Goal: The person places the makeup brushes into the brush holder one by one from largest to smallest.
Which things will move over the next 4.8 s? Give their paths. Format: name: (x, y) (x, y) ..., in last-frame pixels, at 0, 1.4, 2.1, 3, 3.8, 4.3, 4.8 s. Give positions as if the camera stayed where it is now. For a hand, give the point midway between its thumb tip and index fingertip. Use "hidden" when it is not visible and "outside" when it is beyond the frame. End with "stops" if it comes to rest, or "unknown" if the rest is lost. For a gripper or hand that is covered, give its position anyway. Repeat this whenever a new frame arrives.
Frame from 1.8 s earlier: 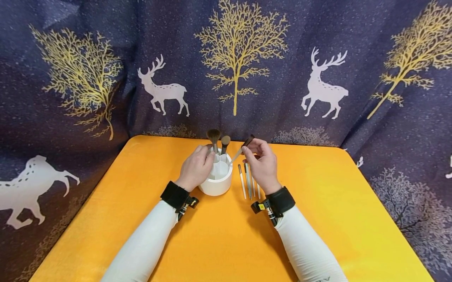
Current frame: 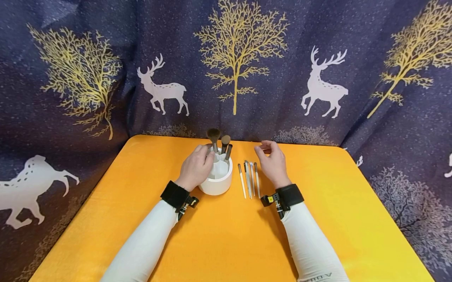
right hand: (259, 145) (256, 165) (255, 172) (259, 177) stops

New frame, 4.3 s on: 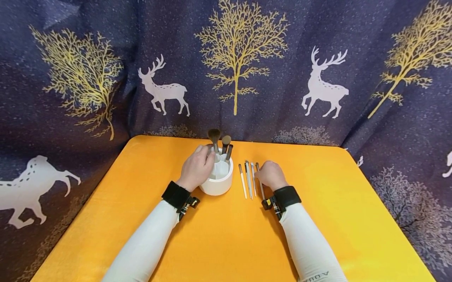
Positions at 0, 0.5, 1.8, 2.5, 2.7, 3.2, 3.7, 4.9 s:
slim pinkish makeup brush with brown tip: (261, 181) (262, 180) (261, 163) (261, 148) (260, 147) (256, 147) (253, 147) (240, 152)
right hand: (259, 177) (260, 176) (262, 153) (261, 143) (260, 142) (258, 141) (255, 141) (243, 146)

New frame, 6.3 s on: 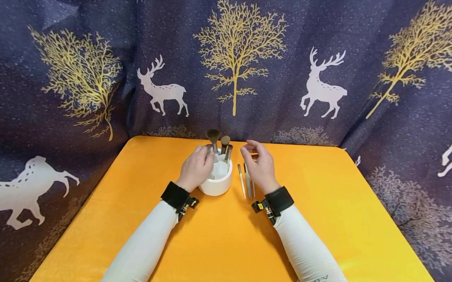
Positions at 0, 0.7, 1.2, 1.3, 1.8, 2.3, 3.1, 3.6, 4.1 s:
right hand: (244, 145) (245, 146) (249, 149) (250, 151) (253, 159) (253, 168) (252, 175) stops

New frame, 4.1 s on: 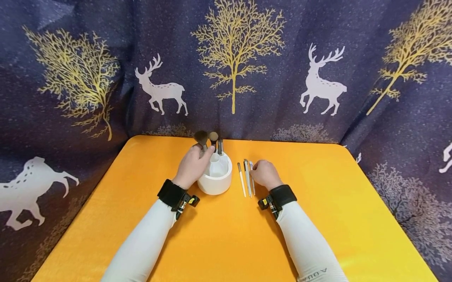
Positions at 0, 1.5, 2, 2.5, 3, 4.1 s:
slim makeup brush with white tip: (253, 179) (256, 179) (257, 177) (258, 170) (258, 164) (254, 152)
right hand: (252, 174) (254, 176) (254, 174) (255, 163) (256, 157) (256, 145)

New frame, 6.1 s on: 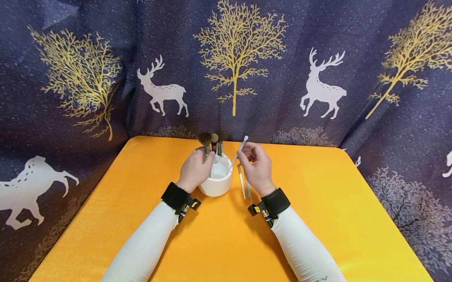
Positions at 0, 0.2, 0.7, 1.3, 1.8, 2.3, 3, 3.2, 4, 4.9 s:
slim makeup brush with white tip: (237, 154) (236, 155) (231, 168) stops
right hand: (240, 149) (238, 150) (241, 147) (249, 147) (249, 155) (247, 166) (246, 174) (245, 176) (246, 178) (248, 178)

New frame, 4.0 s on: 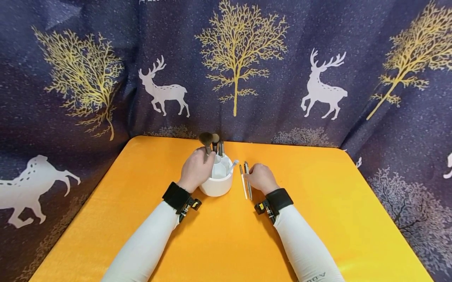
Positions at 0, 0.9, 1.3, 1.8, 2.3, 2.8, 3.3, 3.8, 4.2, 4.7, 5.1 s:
slim white makeup brush with gray-brown tip: (249, 179) (250, 179) (251, 177) (251, 170) (251, 162) (249, 155) (247, 151) (244, 151) (243, 150) (240, 152) (230, 167)
right hand: (247, 179) (249, 179) (250, 176) (249, 166) (249, 158) (248, 152) (246, 148) (244, 148) (241, 149) (238, 150) (235, 150)

